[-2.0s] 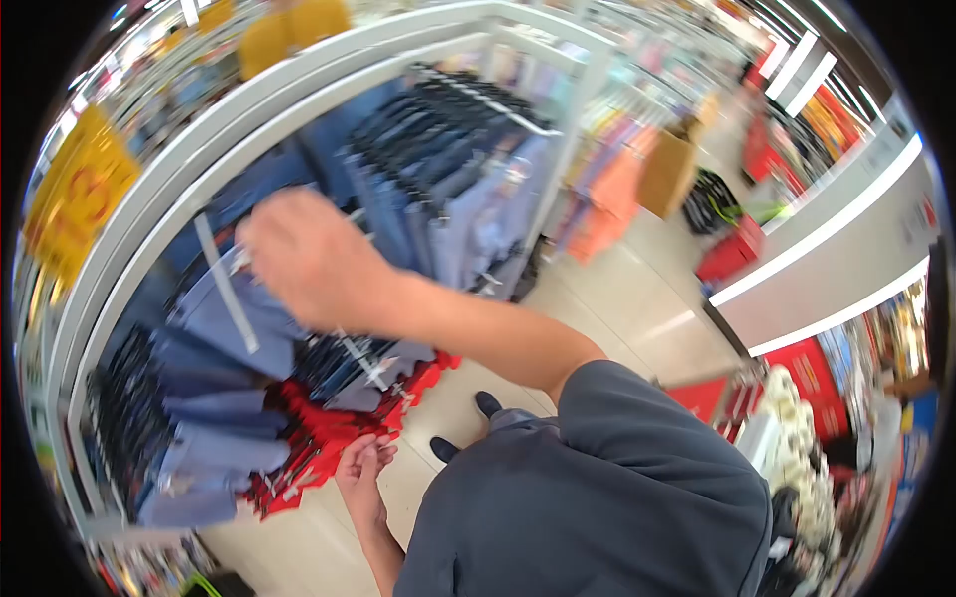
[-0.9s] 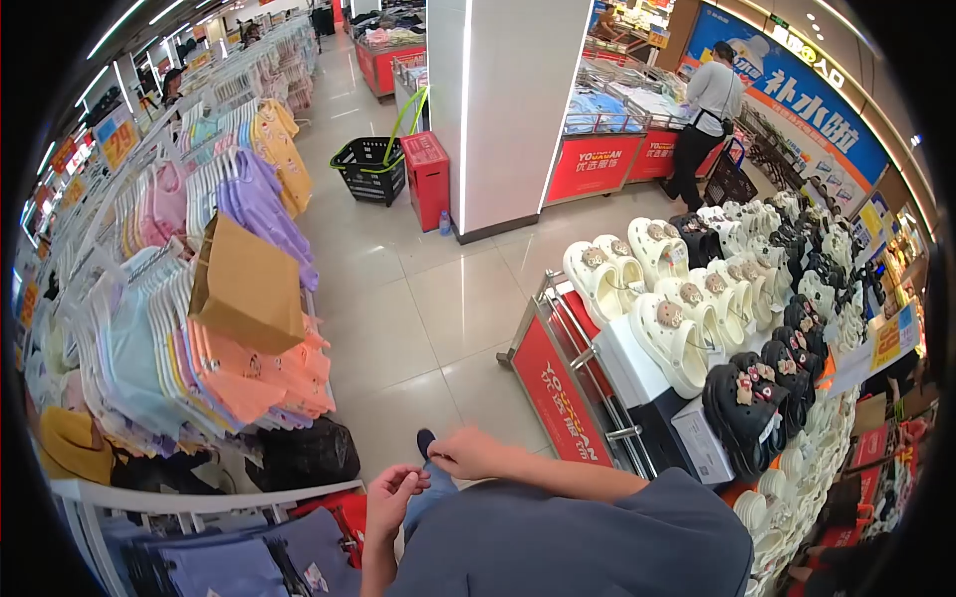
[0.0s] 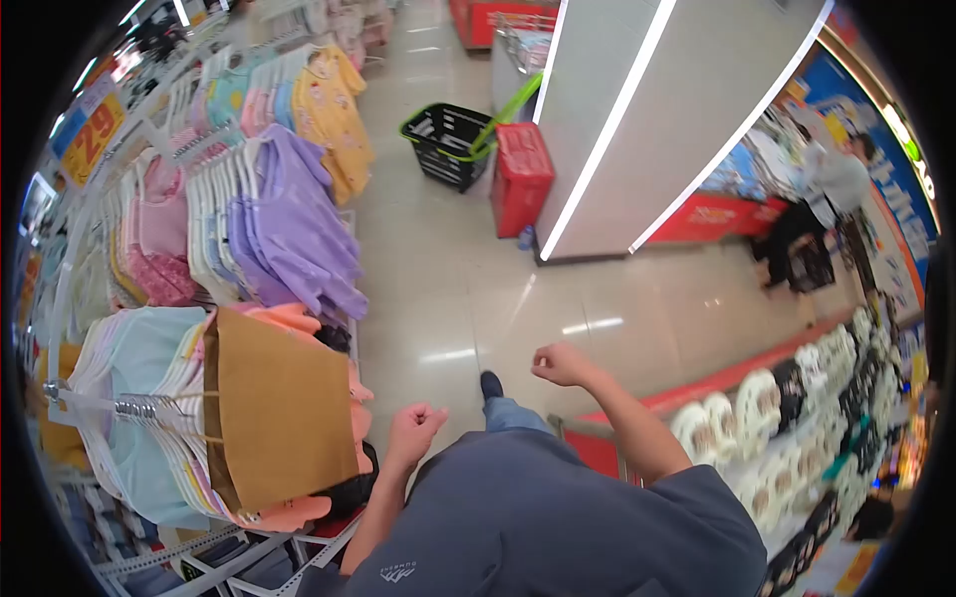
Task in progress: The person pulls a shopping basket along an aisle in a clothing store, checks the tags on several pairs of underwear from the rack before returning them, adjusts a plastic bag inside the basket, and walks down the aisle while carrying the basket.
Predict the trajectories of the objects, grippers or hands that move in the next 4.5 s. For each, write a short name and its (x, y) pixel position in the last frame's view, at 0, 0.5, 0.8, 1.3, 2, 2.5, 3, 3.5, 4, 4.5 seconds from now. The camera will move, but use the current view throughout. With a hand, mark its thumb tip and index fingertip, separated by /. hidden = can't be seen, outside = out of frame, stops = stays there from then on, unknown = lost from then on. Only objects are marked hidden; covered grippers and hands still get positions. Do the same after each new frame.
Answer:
black shopping basket with green handle: (450, 145) (450, 145) (450, 145) (450, 145) (445, 63) (420, 57) (401, 50) (404, 58) (419, 61) (412, 74)
left hand: (444, 411)/(428, 430) (430, 256)/(408, 263) (410, 156)/(396, 160) (396, 109)/(386, 115) (419, 59)/(409, 61) (392, 48)/(380, 51) (378, 46)/(367, 51) (378, 45)/(366, 49) (400, 65)/(389, 69) (389, 85)/(382, 90)
right hand: (535, 371)/(538, 369) (547, 202)/(550, 203) (532, 156)/(535, 155) (521, 90)/(516, 77) (506, 66)/(507, 67) (453, 55)/(455, 56) (425, 67)/(428, 68) (413, 86)/(416, 89) (420, 96)/(424, 98) (414, 118)/(417, 121)

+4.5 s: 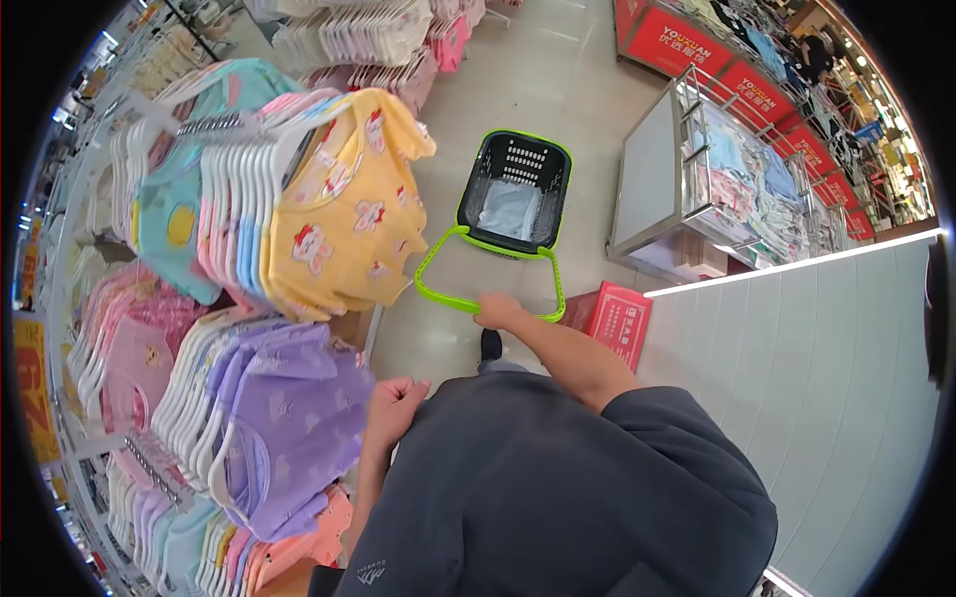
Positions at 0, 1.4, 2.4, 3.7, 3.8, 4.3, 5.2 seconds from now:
black shopping basket with green handle: (514, 194) (496, 251) (519, 258) (500, 249) (498, 249) (512, 253) (498, 241)
left hand: (426, 382)/(407, 407) (491, 451)/(472, 475) (500, 446)/(480, 469) (518, 456)/(502, 480) (517, 456)/(503, 479) (518, 434)/(504, 460) (426, 336)/(398, 352)
right hand: (478, 318)/(484, 311) (657, 298)/(659, 294) (693, 302)/(694, 298) (665, 338)/(667, 335) (664, 337)/(666, 336) (650, 280)/(649, 274) (572, 213)/(570, 204)

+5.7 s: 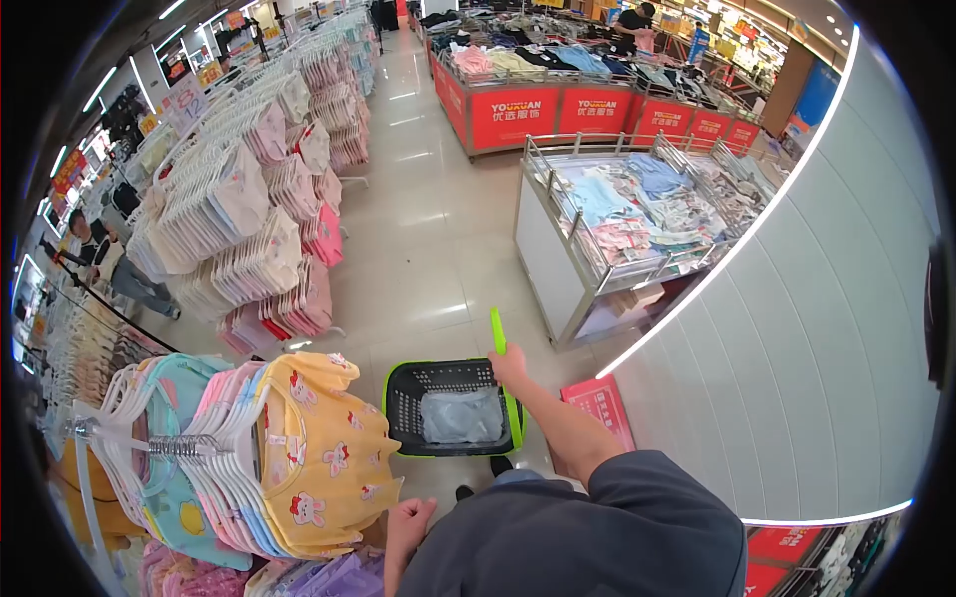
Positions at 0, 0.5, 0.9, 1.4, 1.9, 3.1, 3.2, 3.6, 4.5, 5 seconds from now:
black shopping basket with green handle: (451, 406) (467, 397) (484, 389) (497, 355) (509, 339) stops
left hand: (433, 502)/(421, 523) (465, 448)/(449, 467) (457, 428)/(437, 443) (446, 422)/(424, 435) (460, 421)/(438, 435) (470, 448)/(443, 452) (481, 457)/(455, 459) (558, 554)/(539, 544) outside outside
right hand: (492, 352)/(498, 355) (574, 310)/(580, 318) (599, 317)/(604, 326) (621, 325)/(622, 334) (629, 342)/(636, 347) (592, 439)/(591, 444) (577, 483)/(571, 488) outside outside outside

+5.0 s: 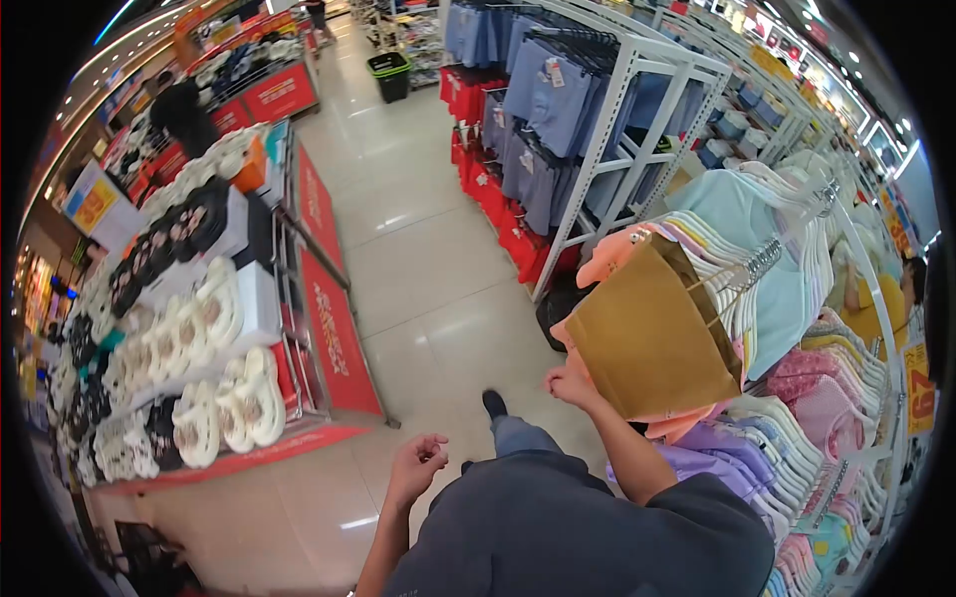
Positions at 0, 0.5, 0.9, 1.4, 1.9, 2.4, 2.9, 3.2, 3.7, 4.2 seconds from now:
light blue boxer briefs on hanger: (548, 99) (548, 99) (548, 99) (549, 92) (532, 80) (496, 86) (420, 73) (421, 76) (434, 80) (454, 79)
left hand: (443, 452)/(443, 441) (433, 273)/(439, 280) (402, 202)/(403, 219) (395, 129)/(389, 140) (439, 93)/(432, 98) (453, 60)/(455, 61) (425, 28)/(433, 37) (428, 29)/(437, 39) (439, 31)/(450, 42) (455, 28)/(465, 44)
right hand: (554, 384)/(549, 389) (501, 176)/(503, 171) (573, 76)/(589, 68) (580, 69)/(591, 74) (567, 49)/(573, 50) (511, 48)/(514, 52) (441, 30)/(443, 32) (434, 26)/(436, 25) (434, 46)/(448, 46) (445, 44)/(464, 46)

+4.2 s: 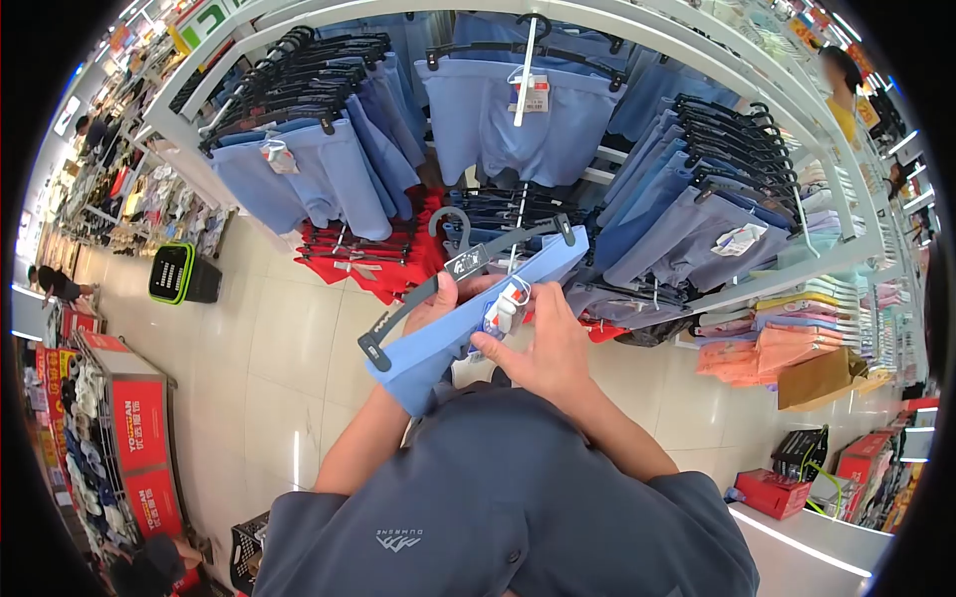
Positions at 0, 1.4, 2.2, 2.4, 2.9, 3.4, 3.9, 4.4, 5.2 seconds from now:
light blue boxer briefs on hanger: (466, 321) (491, 180) (497, 119) (496, 119) (489, 122) (565, 238) stops
gray-blue boxer briefs on hanger: (699, 246) (699, 246) (699, 246) (699, 246) (699, 246) (699, 246) (799, 288) (809, 377) (560, 358)
left hand: (439, 269)/(502, 280) (409, 259)/(427, 256) (396, 306)/(409, 300) (391, 308)/(404, 302) (387, 315)/(401, 309) (412, 330)/(416, 338) (554, 360)/(550, 370) (647, 380)/(637, 307) (567, 336)/(575, 334)
right hand: (480, 341)/(525, 297) (588, 98)/(595, 88) (540, 53)/(546, 45) (539, 49)/(542, 44) (545, 51)/(552, 38) (768, 249)/(776, 244) (786, 234)/(796, 234) (803, 353)/(807, 351) (604, 389)/(603, 391)

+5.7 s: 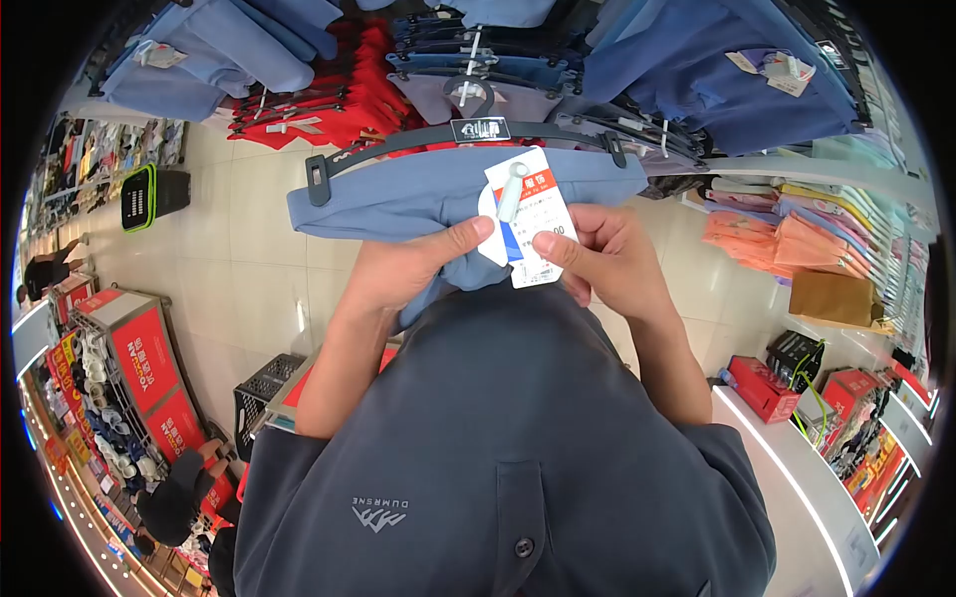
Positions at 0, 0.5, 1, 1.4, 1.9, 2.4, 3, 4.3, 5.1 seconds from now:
gray-blue boxer briefs on hanger: (456, 209) (432, 199) (432, 202) (438, 202) (462, 189) (570, 233) (456, 24) outside outside
left hand: (489, 221)/(479, 179) (471, 223)/(459, 185) (470, 233)/(460, 190) (477, 234)/(465, 189) (475, 234)/(456, 167) (601, 283)/(613, 207) (380, 131)/(390, 118) (361, 159)/(369, 153) (486, 238)/(482, 229)
right hand: (537, 239)/(531, 245) (516, 221)/(537, 231) (546, 205)/(557, 222) (552, 210)/(559, 227) (536, 249)/(552, 256) (699, 249)/(699, 229) unknown

